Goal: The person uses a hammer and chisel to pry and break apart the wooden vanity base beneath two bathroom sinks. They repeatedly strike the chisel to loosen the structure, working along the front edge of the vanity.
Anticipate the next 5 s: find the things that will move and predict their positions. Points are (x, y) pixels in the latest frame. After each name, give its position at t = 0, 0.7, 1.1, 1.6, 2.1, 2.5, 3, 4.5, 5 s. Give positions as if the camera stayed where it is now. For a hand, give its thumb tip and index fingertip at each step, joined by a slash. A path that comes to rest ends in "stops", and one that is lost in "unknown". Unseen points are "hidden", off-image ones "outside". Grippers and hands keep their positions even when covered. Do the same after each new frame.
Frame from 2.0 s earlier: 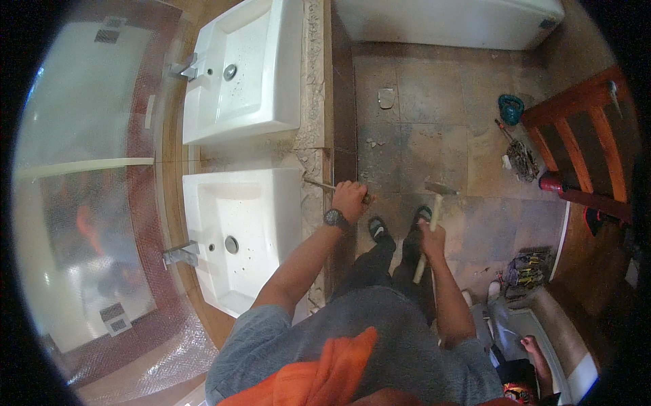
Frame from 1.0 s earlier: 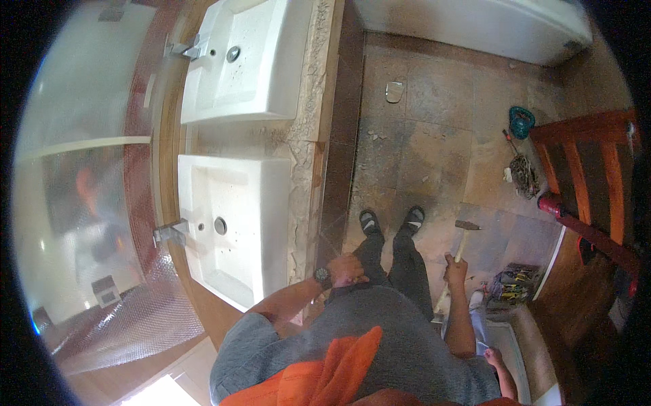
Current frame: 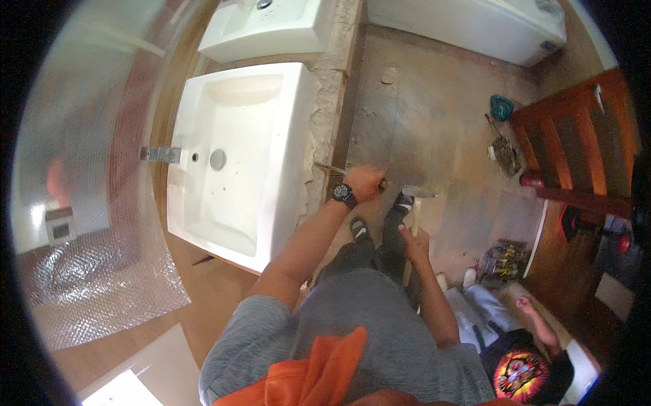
hammer with pale wooden handle: (417, 217) (416, 206) (416, 207) (390, 205) (412, 210) (390, 207) (403, 206) (405, 203) (391, 206)
left hand: (385, 186)/(377, 183) (372, 176)/(373, 171) (372, 176)/(373, 171) (370, 174)/(369, 170) stops
right hand: (402, 227)/(407, 237) (397, 207)/(396, 219) (392, 207)/(390, 218) (382, 213)/(384, 226) (391, 212)/(387, 225) (381, 215)/(381, 225) (387, 210)/(386, 223) (381, 210)/(379, 223) (378, 213)/(379, 227)

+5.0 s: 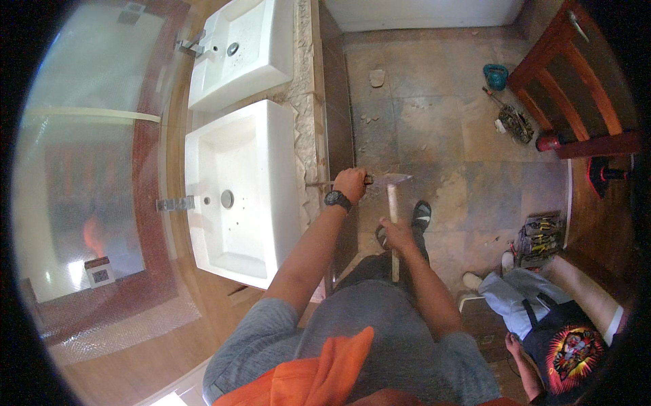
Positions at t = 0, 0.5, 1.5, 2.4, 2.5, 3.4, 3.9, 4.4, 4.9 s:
hammer with pale wooden handle: (394, 207) (391, 207) (471, 218) (457, 246) (453, 248) (413, 237) (394, 240) (407, 235) (395, 237)
metal chisel with dark handle: (333, 183) (333, 180) (337, 175) (367, 230) (356, 233) (333, 215) stops
left hand: (363, 180)/(362, 178) (363, 178)/(362, 177) (378, 167)/(368, 169) (422, 235)/(414, 226) (398, 246)/(395, 241) (364, 216)/(364, 209) stops
right hand: (381, 216)/(386, 230) (381, 218)/(385, 229) (458, 229)/(464, 238) (446, 255)/(453, 263) (439, 260)/(446, 269) (398, 244)/(404, 256) (383, 247)/(389, 258) (390, 242)/(392, 254) (383, 248)/(387, 254)

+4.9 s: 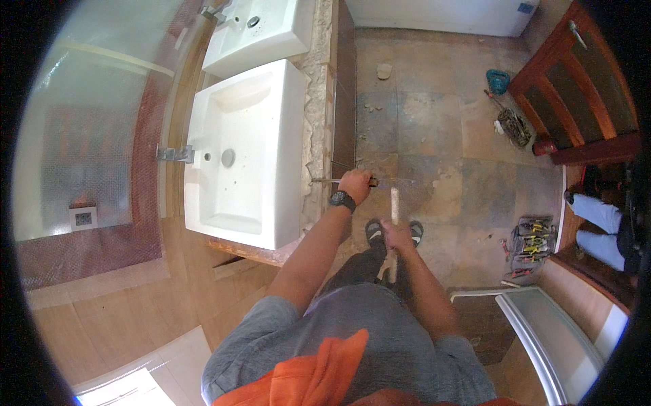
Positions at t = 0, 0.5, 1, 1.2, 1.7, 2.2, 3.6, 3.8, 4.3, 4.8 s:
hammer with pale wooden handle: (395, 210) (391, 211) (414, 209) (397, 207) (397, 209) (411, 208) (465, 247) (467, 247) (441, 239) (432, 225)
metal chisel with dark handle: (338, 181) (339, 179) (339, 180) (340, 181) (345, 177) (341, 181) (322, 235) (360, 223) (340, 220) (341, 201)
left hand: (369, 181)/(367, 179) (366, 180)/(367, 179) (369, 180)/(368, 179) (369, 180)/(368, 180) (373, 180)/(371, 178) (371, 179)/(370, 178) (358, 246)/(360, 240) (390, 252)/(391, 245) (375, 225)/(374, 222) (374, 188)/(367, 186)
right hand: (383, 220)/(386, 228) (384, 217)/(386, 230) (389, 215)/(393, 226) (383, 218)/(388, 227) (388, 215)/(390, 224) (389, 214)/(392, 222) (451, 256)/(456, 262) (453, 255)/(459, 260) (428, 250)/(436, 256) (418, 235)/(422, 245)

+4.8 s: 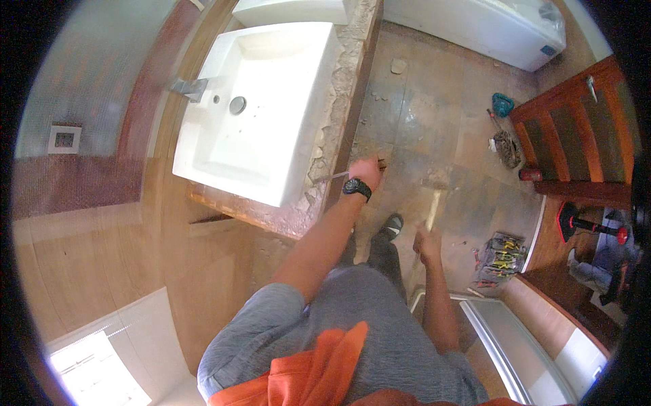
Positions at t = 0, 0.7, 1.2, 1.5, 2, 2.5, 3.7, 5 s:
hammer with pale wooden handle: (432, 213) (405, 182) (432, 207) (450, 224) (447, 232) (430, 223) (366, 219) (392, 246)
metal chisel with dark handle: (346, 174) (339, 176) (338, 209) (334, 204) (358, 188) (320, 188) (315, 194) (316, 213)
left hand: (381, 167)/(374, 165) (372, 168)/(367, 166) (362, 235)/(365, 230) (373, 227)/(367, 225) (394, 207)/(384, 208) (345, 185)/(337, 189) (342, 202)/(333, 193) (341, 227)/(336, 222)
right hand: (418, 220)/(420, 230) (398, 194)/(403, 202) (420, 216)/(426, 224) (437, 232)/(442, 239) (434, 242)/(443, 249) (418, 236)/(426, 245) (363, 227)/(374, 230) (384, 254)/(394, 253)

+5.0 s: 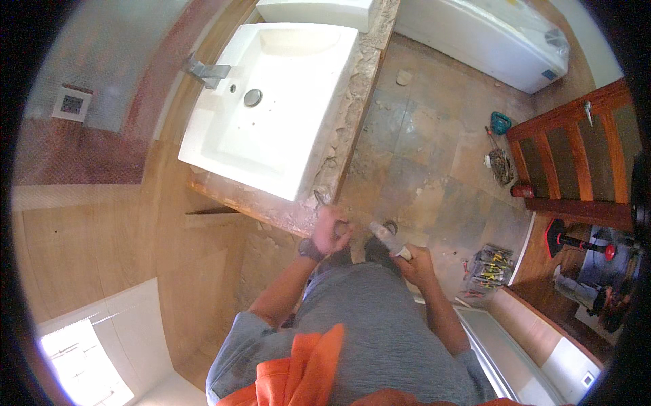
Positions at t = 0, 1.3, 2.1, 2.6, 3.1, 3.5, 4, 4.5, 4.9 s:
hammer with pale wooden handle: (398, 248) (347, 258) (313, 303) (315, 269) (325, 285) (343, 304) (362, 313) (368, 301) (413, 266)
metal chisel with dark handle: (327, 211) (316, 216) (313, 219) (316, 219) (315, 215) (320, 208) (336, 233) (346, 224) (342, 207)
left hand: (350, 227)/(346, 221) (323, 240)/(326, 234) (318, 253)/(315, 245) (322, 250)/(314, 242) (313, 246)/(312, 242) (330, 245)/(322, 236) (348, 266)/(340, 261) (370, 254)/(364, 246) (369, 223)/(373, 214)
right hand: (390, 254)/(399, 254) (356, 268)/(365, 260) (312, 293)/(320, 296) (311, 273)/(317, 278) (321, 285)/(326, 286) (338, 305)/(341, 305) (353, 309)/(357, 309) (359, 298)/(361, 302) (403, 268)/(405, 271)

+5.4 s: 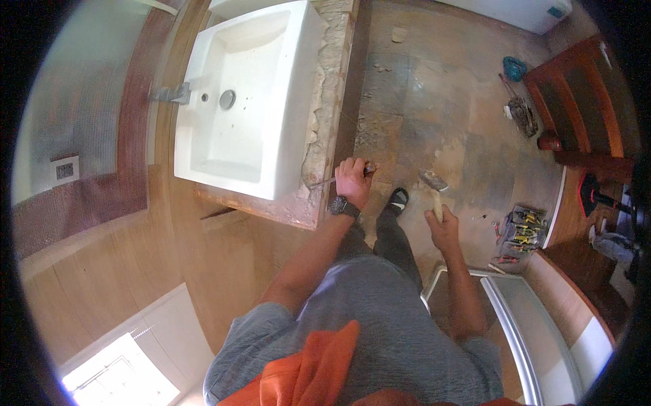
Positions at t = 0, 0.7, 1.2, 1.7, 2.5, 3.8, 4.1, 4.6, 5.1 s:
hammer with pale wooden handle: (437, 202) (405, 173) (418, 167) (414, 167) (417, 169) (441, 220) (412, 230) (331, 272) (296, 269)
metal chisel with dark handle: (334, 180) (337, 176) (336, 177) (336, 176) (337, 176) (357, 233) (274, 220) (258, 211) (274, 212)
left hand: (377, 169)/(366, 164) (369, 167)/(367, 158) (366, 168)/(366, 158) (369, 165)/(365, 158) (370, 163)/(364, 157) (378, 250)/(369, 239) (301, 267)/(293, 249) (271, 246)/(268, 231) (275, 219)/(283, 228)
right hand: (427, 212)/(432, 215) (400, 187)/(407, 199) (402, 184)/(408, 198) (401, 191)/(409, 198) (404, 189)/(412, 200) (432, 229)/(438, 237) (401, 238)/(408, 248) (319, 274)/(328, 282) (294, 277)/(309, 274)

